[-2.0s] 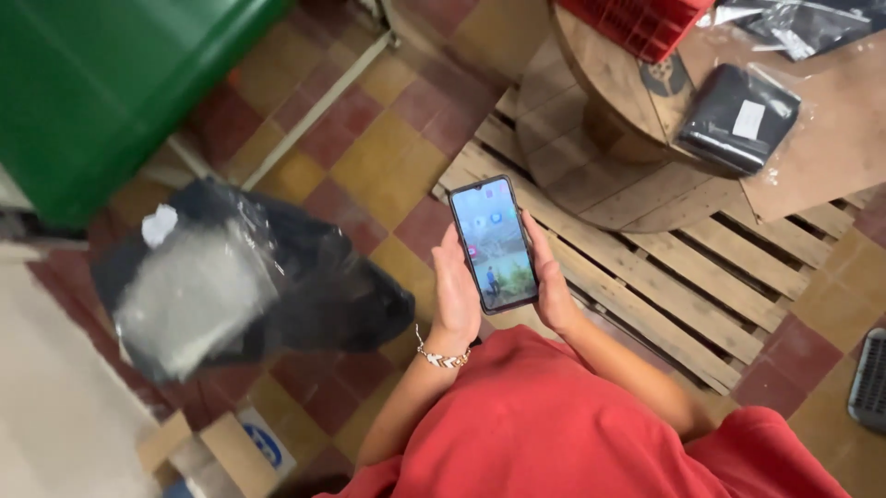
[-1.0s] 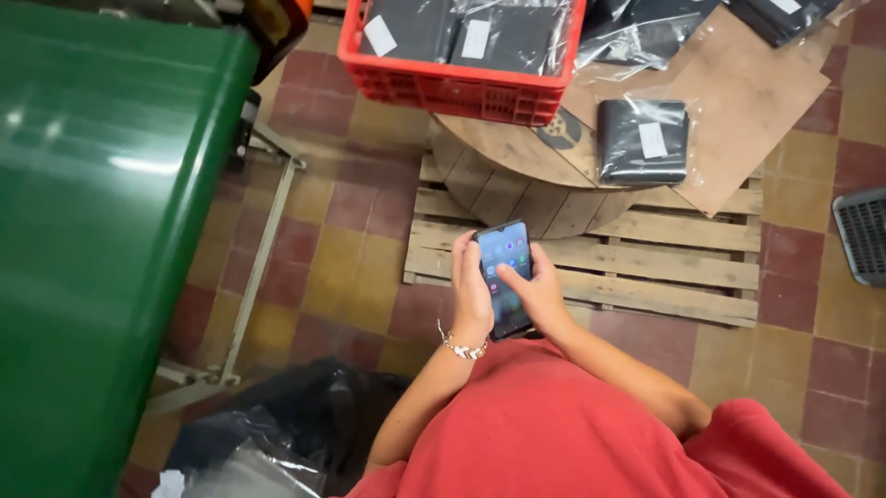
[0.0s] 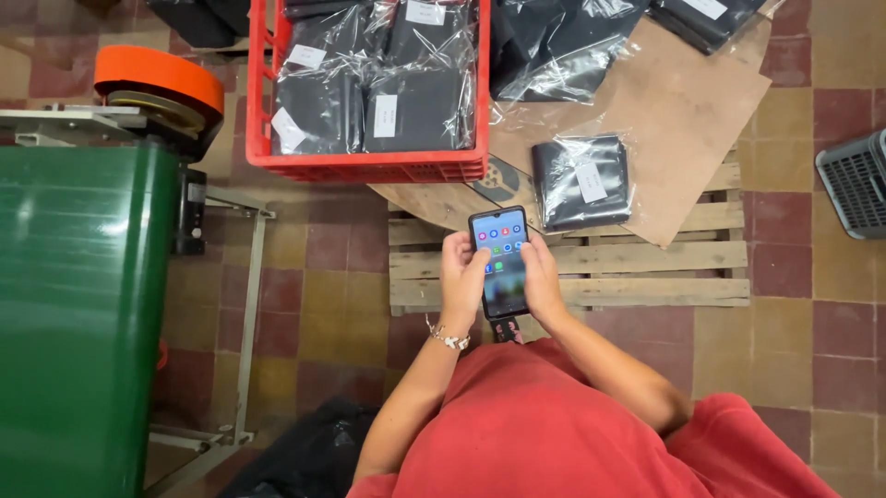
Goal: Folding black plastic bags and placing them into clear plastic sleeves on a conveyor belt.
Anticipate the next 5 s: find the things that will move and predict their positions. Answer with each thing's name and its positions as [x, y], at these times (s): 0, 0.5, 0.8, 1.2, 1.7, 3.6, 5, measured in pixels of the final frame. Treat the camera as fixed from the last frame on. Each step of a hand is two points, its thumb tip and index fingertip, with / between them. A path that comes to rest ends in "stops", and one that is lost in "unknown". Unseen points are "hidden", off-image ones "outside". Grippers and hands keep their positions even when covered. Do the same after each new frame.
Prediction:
smartphone: [503, 263] [534, 240] [584, 202] [579, 186] stops
left hand: [486, 252]/[472, 235] [505, 224]/[490, 221] [498, 245]/[491, 245] [496, 261]/[491, 258] [447, 305]/[442, 303] [248, 359]/[250, 355] unknown
right hand: [519, 244]/[513, 237] [558, 213]/[559, 210] [612, 180]/[609, 180] [598, 162]/[605, 164] [603, 233]/[616, 211] [554, 267]/[563, 262] [325, 302]/[326, 296]

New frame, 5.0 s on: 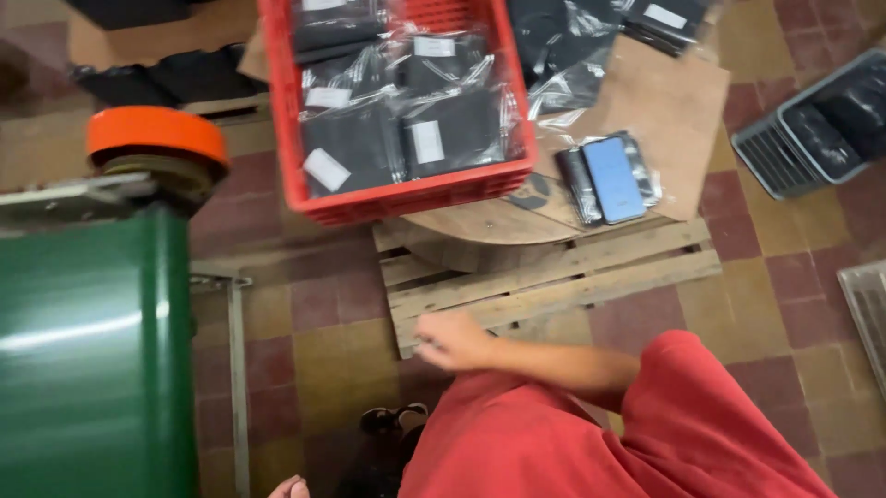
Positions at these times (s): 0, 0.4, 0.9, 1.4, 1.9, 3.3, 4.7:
right hand: [419, 346]/[418, 339] outside/[164, 487] [70, 385]/[58, 347] [39, 393]/[59, 358] outside outside outside

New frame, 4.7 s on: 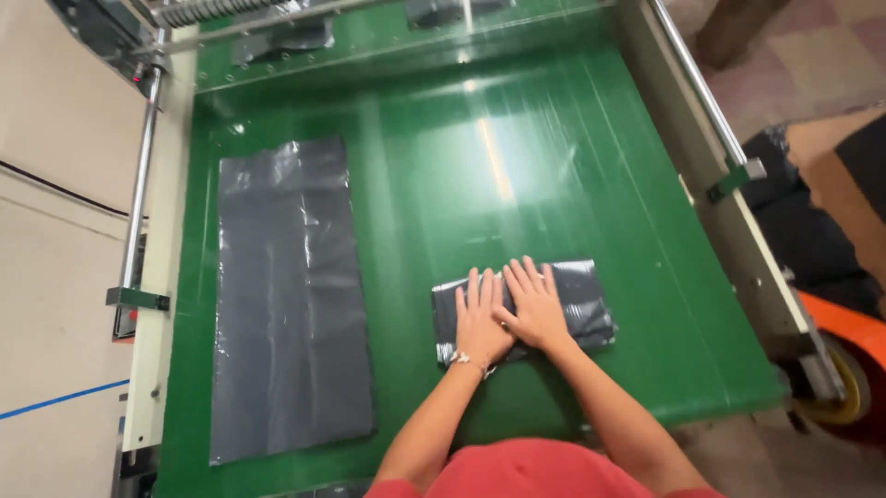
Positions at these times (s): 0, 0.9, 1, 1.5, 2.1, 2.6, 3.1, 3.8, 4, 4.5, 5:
black plastic bag stack: [522, 311] [540, 318] stops
black plastic bag stack: [291, 302] [291, 302] [291, 302] [291, 302] [278, 297] [278, 291] [321, 360] [333, 282] [326, 281] [322, 324] [314, 322]
left hand: [521, 321]/[498, 281] [490, 307]/[501, 320] [499, 313]/[497, 313] [412, 381]/[386, 353] [325, 412]/[322, 392] [291, 444]/[270, 412] [260, 397]/[281, 395] [260, 350]/[271, 357] [253, 355]/[251, 372] [255, 397]/[251, 399] [312, 367]/[269, 335]
right hand: [493, 306]/[506, 266] [552, 361]/[544, 359] [567, 338]/[557, 341] [479, 374]/[480, 362] [359, 393]/[325, 366] [329, 378]/[325, 375] [381, 456]/[376, 435] [347, 229]/[358, 225] [353, 226]/[360, 227] [392, 342]/[403, 314] [304, 367]/[301, 316]

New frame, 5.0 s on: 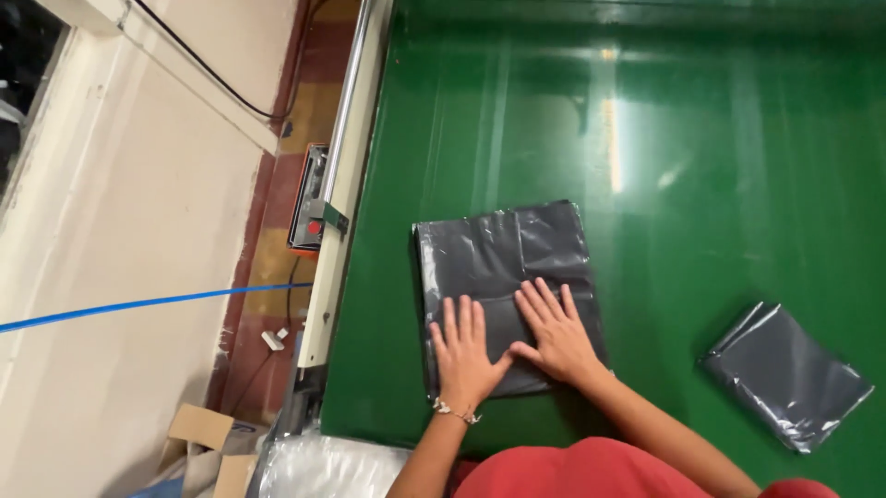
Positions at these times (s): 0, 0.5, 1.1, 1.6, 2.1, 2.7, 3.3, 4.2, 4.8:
left hand: [512, 353]/[476, 306] [502, 339]/[459, 308] [432, 281]/[419, 271] [438, 280]/[430, 273] [441, 271]/[433, 266] [480, 297]/[473, 286] [437, 283]/[433, 280] [442, 284]/[437, 281] [445, 277]/[436, 277]
right hand: [506, 351]/[515, 296] [532, 243]/[532, 205] [435, 257]/[443, 249] [438, 262]/[441, 263] [443, 260]/[446, 262] [543, 231]/[543, 197] [431, 265]/[442, 265] [447, 267]/[459, 274] [444, 262]/[458, 268]

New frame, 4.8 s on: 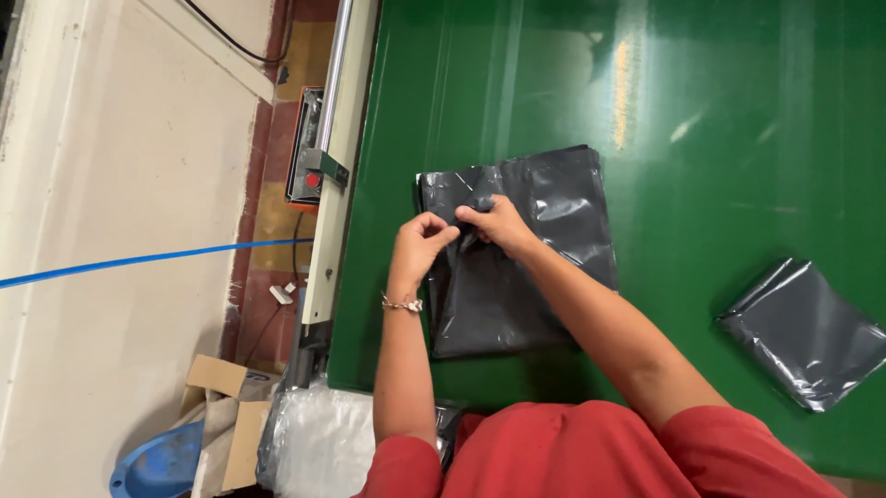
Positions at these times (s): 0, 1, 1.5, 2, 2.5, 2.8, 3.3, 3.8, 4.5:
black plastic bag stack: [516, 252] [529, 253] [528, 254] [525, 240] [525, 244] [520, 257] [529, 268] [530, 314] [546, 328]
left hand: [457, 228]/[448, 228] [442, 205]/[442, 216] [406, 192]/[442, 202] [404, 185]/[436, 193] [426, 194]/[443, 200] [423, 199]/[433, 205] [417, 235]/[475, 249] [426, 276]/[419, 267] [539, 330]/[516, 281]
right hand: [455, 212]/[471, 219] [443, 320]/[450, 308] [449, 323]/[448, 301] [448, 310]/[453, 293] [461, 235]/[459, 234] [553, 191]/[544, 151] [567, 197]/[564, 171] [599, 338]/[593, 334] [719, 337]/[752, 306]

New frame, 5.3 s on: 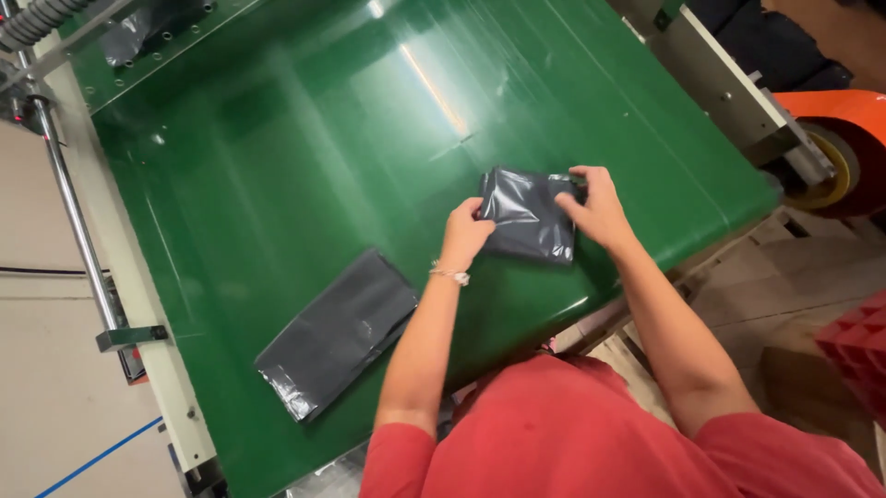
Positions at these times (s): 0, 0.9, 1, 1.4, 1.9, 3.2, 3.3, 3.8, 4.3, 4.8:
black plastic bag stack: [529, 214] [507, 250] [507, 246] [480, 247] [469, 247] [456, 237] [458, 234] [449, 237] [442, 230] [456, 231]
left hand: [489, 229]/[488, 206] [526, 306]/[513, 286] [517, 294]/[509, 284] [411, 227]/[409, 220] [438, 196]/[425, 176] [518, 214]/[510, 186] [520, 217]/[508, 180] [522, 232]/[509, 187] [516, 227]/[502, 183] [519, 231]/[504, 179]
right hand: [563, 197]/[573, 172] [573, 236]/[562, 193] [573, 232]/[567, 184] [556, 225]/[568, 195] [504, 189]/[507, 167] [447, 161]/[459, 163] [447, 158]/[463, 161] [433, 136]/[417, 141] [439, 113]/[415, 130] [445, 148]/[442, 141]

